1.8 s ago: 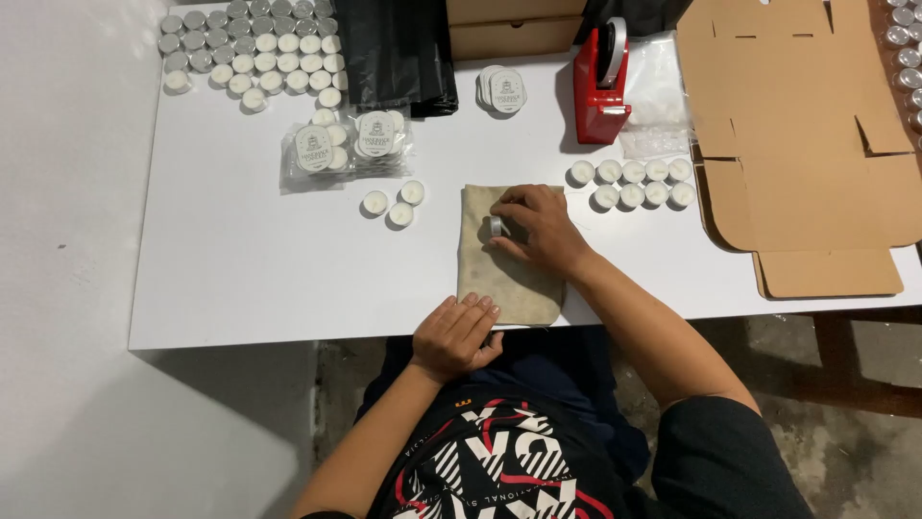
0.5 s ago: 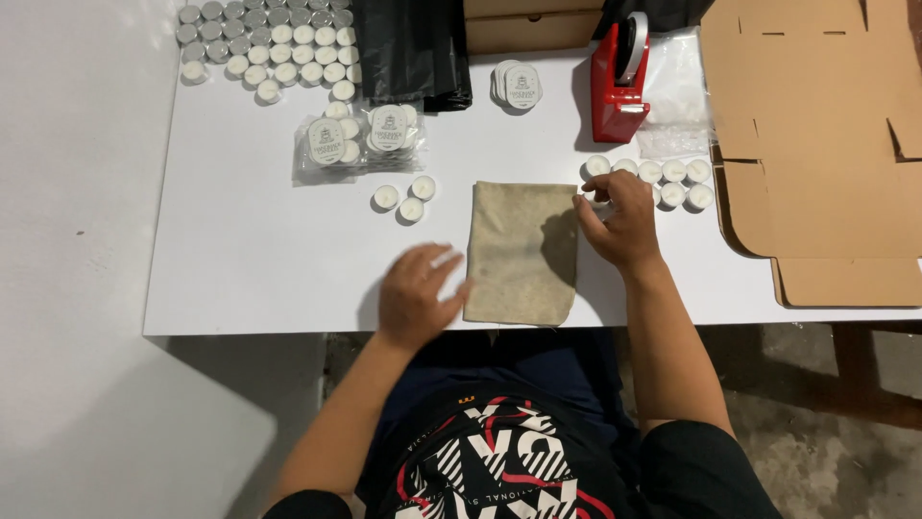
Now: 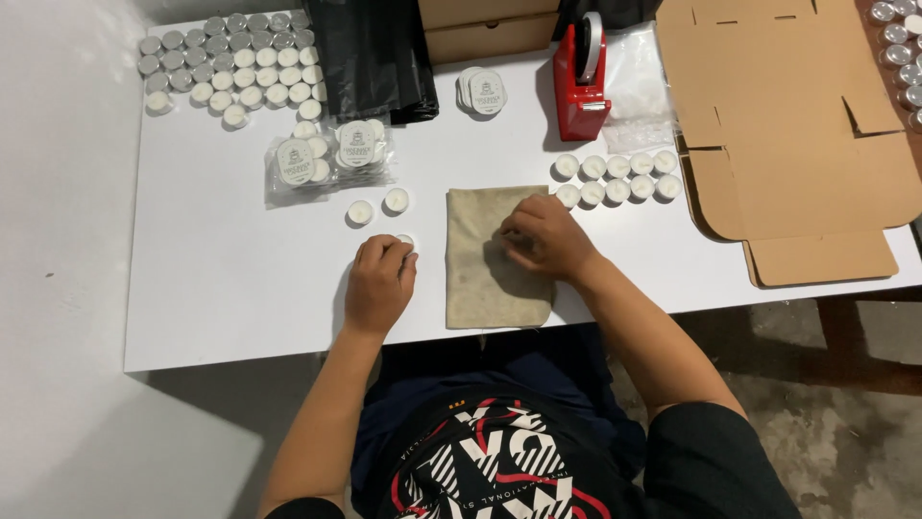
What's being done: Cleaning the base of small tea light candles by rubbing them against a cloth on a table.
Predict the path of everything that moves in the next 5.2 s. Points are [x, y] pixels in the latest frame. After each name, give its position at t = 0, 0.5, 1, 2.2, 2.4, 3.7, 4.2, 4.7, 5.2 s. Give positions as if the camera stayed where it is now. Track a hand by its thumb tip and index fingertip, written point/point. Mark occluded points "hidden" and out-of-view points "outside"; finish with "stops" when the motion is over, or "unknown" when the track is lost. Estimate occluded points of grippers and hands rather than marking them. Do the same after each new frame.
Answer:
white tea light candle: [403, 242] [480, 255] [501, 211] [465, 203] [463, 244] [484, 224] stops
left hand: [411, 255]/[407, 252] [486, 282]/[471, 252] [480, 317]/[469, 298] [480, 321]/[471, 311] [480, 321]/[471, 310] [492, 272]/[472, 203] stops
right hand: [505, 242]/[504, 230] [503, 242]/[500, 226] [503, 227]/[496, 201] [465, 227]/[454, 203] [462, 261]/[448, 239] [487, 244]/[481, 211] [491, 220]/[486, 211] [485, 230]/[480, 211] [484, 229]/[479, 213]

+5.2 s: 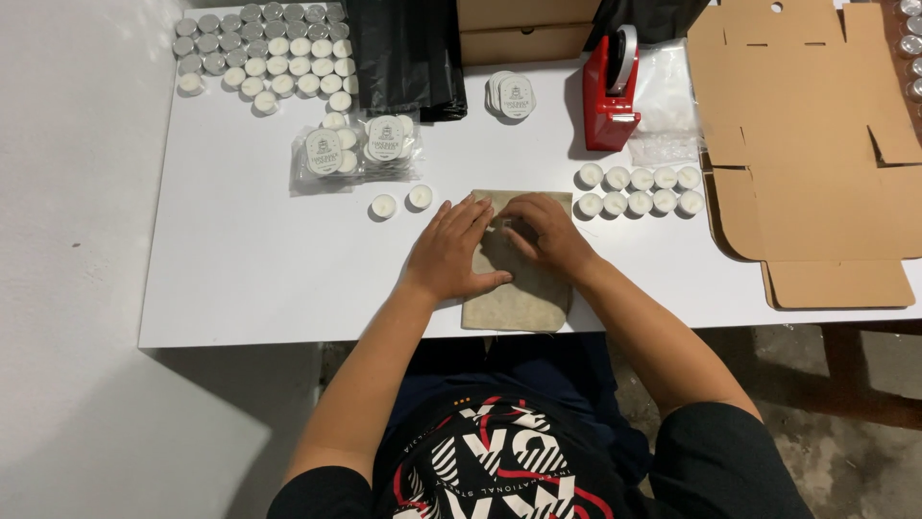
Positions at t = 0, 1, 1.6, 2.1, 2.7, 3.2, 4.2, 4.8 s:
white tea light candle: [504, 222] [507, 221] [508, 225] [543, 196] [566, 185] [500, 232] stops
left hand: [512, 279]/[491, 211] [513, 280]/[492, 210] [510, 279]/[492, 211] [495, 248]/[490, 211] [461, 188]/[478, 178] [507, 281]/[484, 221] stops
right hand: [505, 232]/[501, 216] [508, 229]/[503, 216] [507, 235]/[502, 214] [533, 208]/[542, 183] [559, 191]/[571, 171] [497, 245]/[497, 218] [504, 229]/[497, 217] [499, 237]/[497, 215]

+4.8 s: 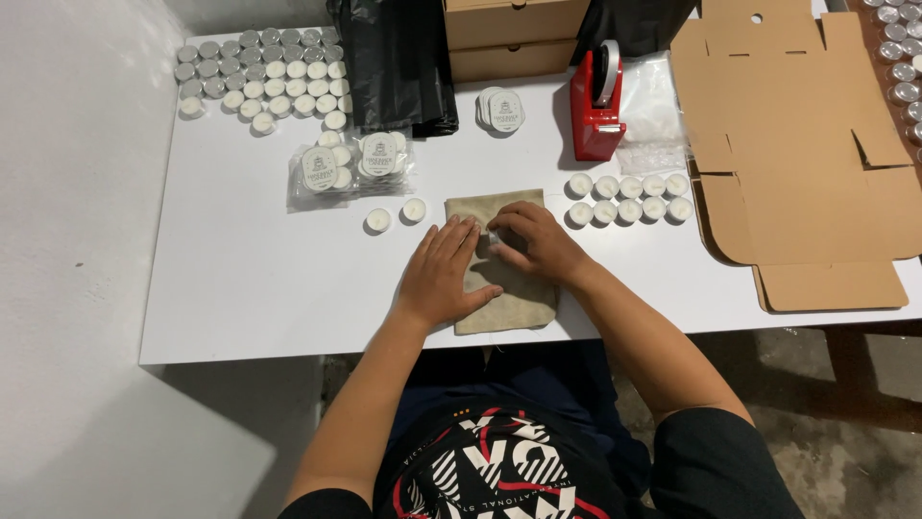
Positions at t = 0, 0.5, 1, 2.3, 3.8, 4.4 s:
white tea light candle: [493, 236] [493, 234] [492, 260] [491, 255] [499, 233] [462, 261]
left hand: [502, 293]/[478, 229] [501, 292]/[477, 229] [494, 294]/[477, 230] [492, 292]/[477, 230] [491, 333]/[477, 295] [484, 331]/[460, 301]
right hand: [493, 247]/[490, 225] [497, 238]/[488, 226] [491, 271]/[486, 250] [486, 276]/[482, 246] [494, 251]/[491, 220] [444, 268]/[454, 257]

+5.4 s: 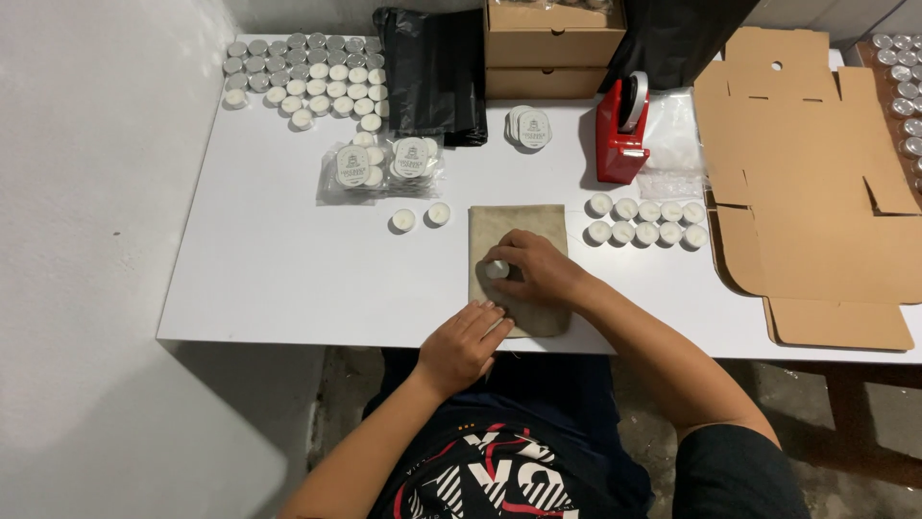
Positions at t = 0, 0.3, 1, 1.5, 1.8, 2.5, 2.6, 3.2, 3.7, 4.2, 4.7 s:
white tea light candle: [497, 270] [496, 269] [504, 267] [509, 260] [495, 276] [491, 226] [490, 235] [492, 256] [513, 222] [517, 233] [514, 255]
left hand: [496, 347]/[510, 319] [493, 347]/[511, 319] [494, 347]/[511, 320] [504, 345]/[514, 320] [501, 345]/[509, 329] [499, 344]/[515, 322] [501, 344]/[516, 321] [500, 346]/[513, 325] [499, 346]/[515, 322] [503, 344]/[523, 318] [505, 336]/[537, 320]
right hand: [495, 282]/[486, 259] [491, 288]/[486, 256] [500, 281]/[491, 256] [509, 273]/[498, 250] [495, 288]/[479, 267] [490, 239]/[481, 219] [492, 248]/[481, 227] [490, 270]/[482, 248] [511, 234]/[503, 211] [515, 245]/[506, 224] [514, 268]/[501, 247]

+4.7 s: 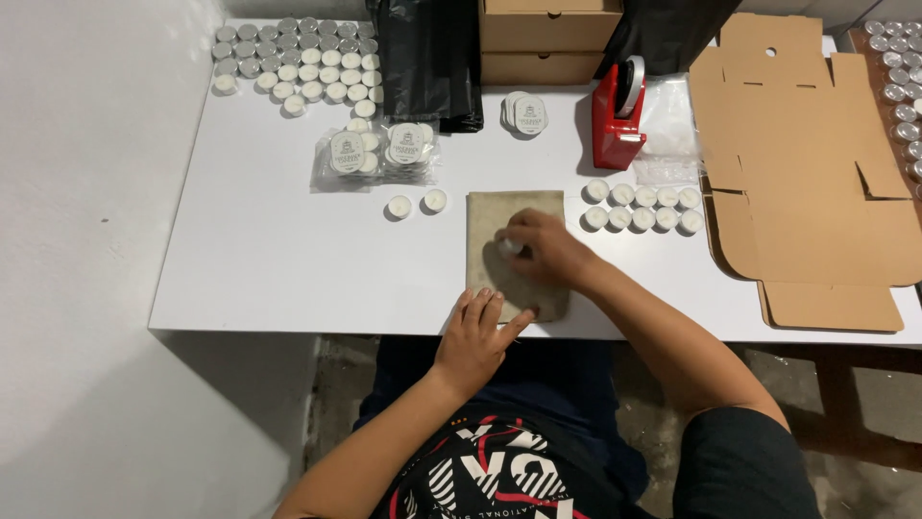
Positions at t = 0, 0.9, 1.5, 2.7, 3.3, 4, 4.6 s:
white tea light candle: [510, 244] [508, 231] [497, 265] [506, 231] stops
left hand: [502, 324]/[534, 307] [499, 328]/[533, 306] [499, 331]/[525, 312] [511, 291]/[492, 248] stops
right hand: [510, 257]/[497, 236] [504, 248]/[495, 226] [495, 277]/[484, 258] [510, 244]/[505, 221] [510, 244]/[507, 224] [508, 239]/[505, 222] [503, 250]/[506, 224]

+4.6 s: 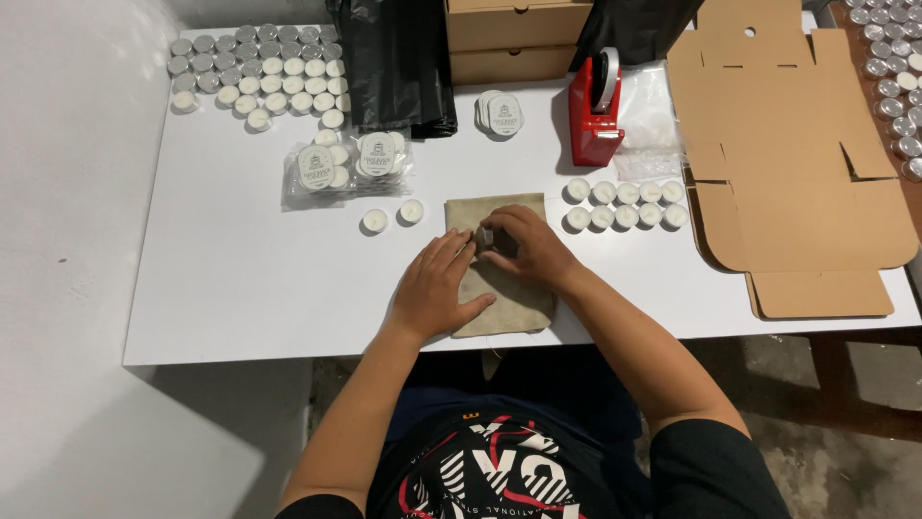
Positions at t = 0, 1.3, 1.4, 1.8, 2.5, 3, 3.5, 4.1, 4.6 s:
white tea light candle: [486, 238] [488, 260] [495, 261] [682, 241] [672, 238] stops
white tea light candle: [373, 221] [373, 221] [373, 221] [373, 221] [372, 226] [501, 258] [484, 276] [475, 247] [468, 217]
left hand: [494, 299]/[473, 246] [491, 300]/[473, 245] [489, 301]/[473, 244] [494, 301]/[472, 247] [397, 241]/[396, 228] [489, 303]/[486, 276] [500, 339]/[487, 321] [495, 335]/[486, 316] [492, 335]/[486, 317]
right hand: [484, 254]/[485, 226] [486, 271]/[481, 248] [491, 273]/[488, 252] [667, 245]/[690, 228] [625, 249]/[629, 250] [605, 249]/[609, 247] [486, 287]/[474, 263] [481, 260]/[466, 236] [471, 231]/[462, 210]

